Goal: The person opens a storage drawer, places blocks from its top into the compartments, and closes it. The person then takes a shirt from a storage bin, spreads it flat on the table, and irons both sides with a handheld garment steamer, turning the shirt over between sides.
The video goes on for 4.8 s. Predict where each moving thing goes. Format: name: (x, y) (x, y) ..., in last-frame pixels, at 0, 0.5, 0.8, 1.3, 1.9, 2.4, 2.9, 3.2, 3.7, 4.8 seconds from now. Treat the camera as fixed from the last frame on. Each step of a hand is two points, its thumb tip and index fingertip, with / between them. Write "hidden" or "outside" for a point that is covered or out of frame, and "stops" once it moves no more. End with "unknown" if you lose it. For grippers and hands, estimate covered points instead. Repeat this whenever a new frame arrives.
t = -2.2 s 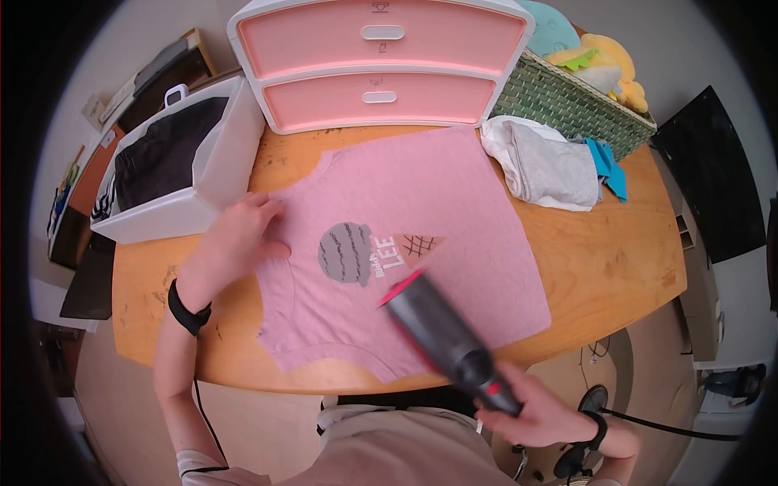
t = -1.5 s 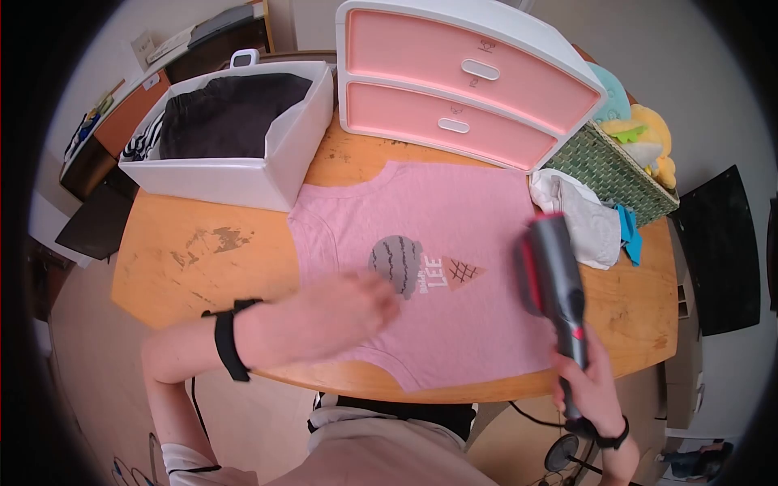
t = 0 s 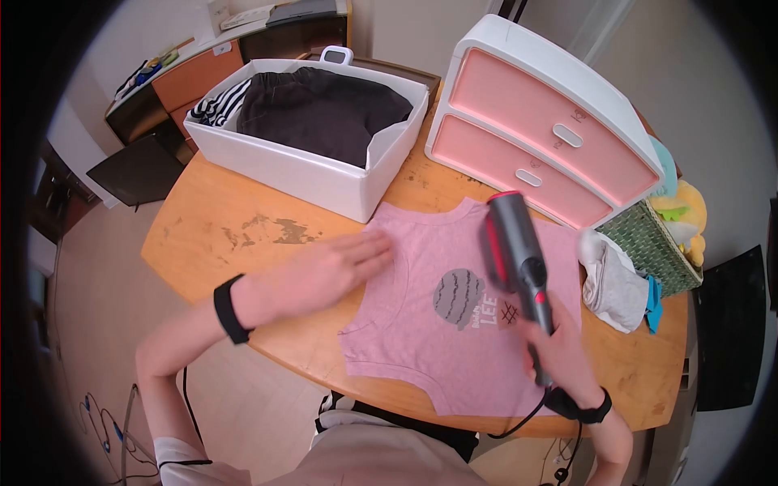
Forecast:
pink sleeveless shirt: (468, 310) (468, 310) (468, 310) (468, 310) (468, 310) (468, 310) (468, 310) (472, 311) (473, 308) (484, 280)
gray and red handheld garment steamer: (519, 265) (434, 403) (452, 398) (586, 271) (559, 347) (636, 370) (648, 370) (644, 372) (668, 368) (668, 368)
left hand: (358, 283)/(381, 268) (360, 254)/(388, 239) (373, 256)/(390, 239) (398, 287)/(396, 240) (391, 314)/(397, 241) (399, 317)/(423, 281) (392, 381)/(415, 357) (390, 370)/(411, 358) (407, 350)/(430, 334) (444, 225)/(476, 196)
right hand: (520, 321)/(525, 300) (440, 451)/(430, 415) (436, 449)/(427, 413) (550, 316)/(550, 300) (498, 408)/(502, 373) (605, 418)/(611, 401) (632, 392)/(626, 390) (631, 388)/(620, 403) (556, 411)/(571, 378) (612, 294)/(638, 253)

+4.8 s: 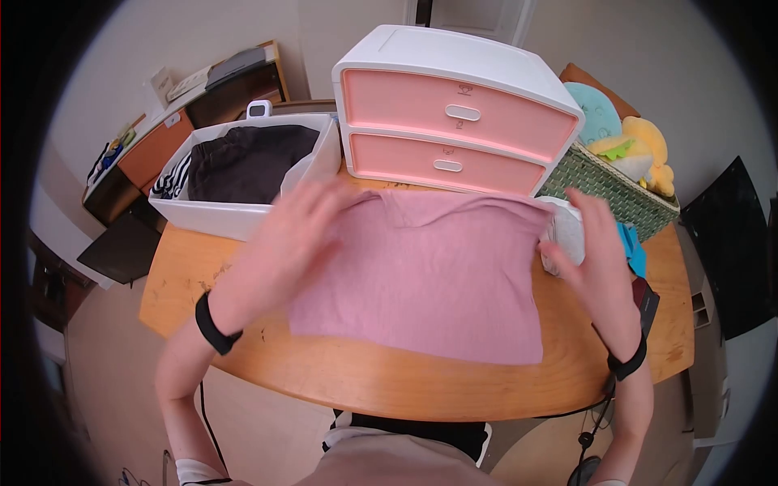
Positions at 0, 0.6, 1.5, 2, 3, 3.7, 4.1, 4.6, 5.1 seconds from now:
pink sleeveless shirt: (419, 273) (427, 273) (433, 264) (431, 295) (435, 291) (425, 300) stops
gray and red handheld garment steamer: (646, 310) (646, 310) (646, 310) (646, 310) (643, 331) (450, 220) (518, 225) (418, 212) (418, 211)
left hand: (340, 233)/(353, 201) (368, 317)/(393, 299) (406, 309)/(409, 299) (402, 344)/(410, 323) (401, 303)/(402, 282) (351, 314)/(345, 252) (353, 316)/(342, 250) stops
right hand: (548, 251)/(563, 200) (529, 346)/(522, 326) (537, 324)/(545, 311) (524, 374)/(523, 351) (632, 358)/(635, 362) (459, 298)/(457, 271) (527, 273)/(534, 258) (446, 296)/(453, 272) (446, 298)/(454, 270)

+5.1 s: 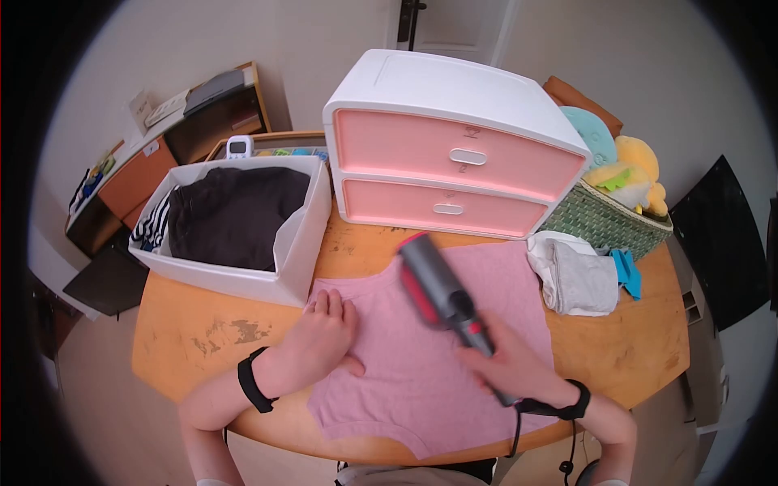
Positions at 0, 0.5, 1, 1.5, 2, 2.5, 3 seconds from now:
gray and red handheld garment steamer: (445, 299) (521, 290) (490, 337) (444, 366) (528, 315) (498, 290) (431, 314)
left hand: (355, 373)/(337, 307) (353, 373)/(338, 307) (352, 373)/(340, 308) (352, 373)/(336, 306) (353, 372)/(329, 308) (353, 372)/(326, 324) (351, 373)/(328, 328)
right hand: (459, 356)/(462, 323) (515, 329)/(521, 312) (500, 390)/(503, 363) (470, 420)/(472, 377) (527, 358)/(536, 334) (502, 338)/(508, 315) (449, 372)/(449, 339)

